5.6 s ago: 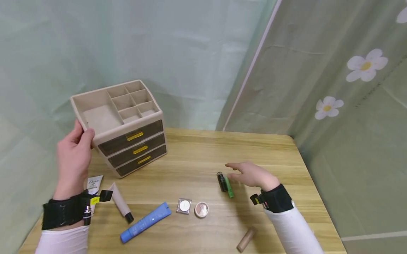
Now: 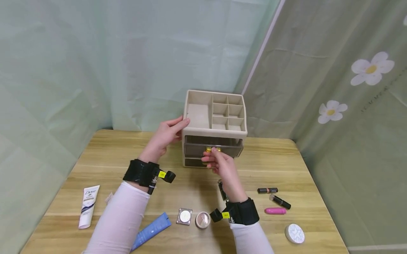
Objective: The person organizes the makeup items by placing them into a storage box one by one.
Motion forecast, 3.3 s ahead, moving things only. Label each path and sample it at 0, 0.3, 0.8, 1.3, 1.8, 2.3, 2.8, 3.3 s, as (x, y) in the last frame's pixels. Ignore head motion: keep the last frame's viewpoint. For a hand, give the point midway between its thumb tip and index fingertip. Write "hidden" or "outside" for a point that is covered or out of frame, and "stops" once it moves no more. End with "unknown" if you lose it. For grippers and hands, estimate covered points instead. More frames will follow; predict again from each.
translucent drawer with gold handle: (213, 146) (214, 149) (214, 152) (214, 153) stops
right hand: (201, 151) (201, 157) (201, 162) (202, 164) (202, 167) (200, 170) (202, 170) (212, 186)

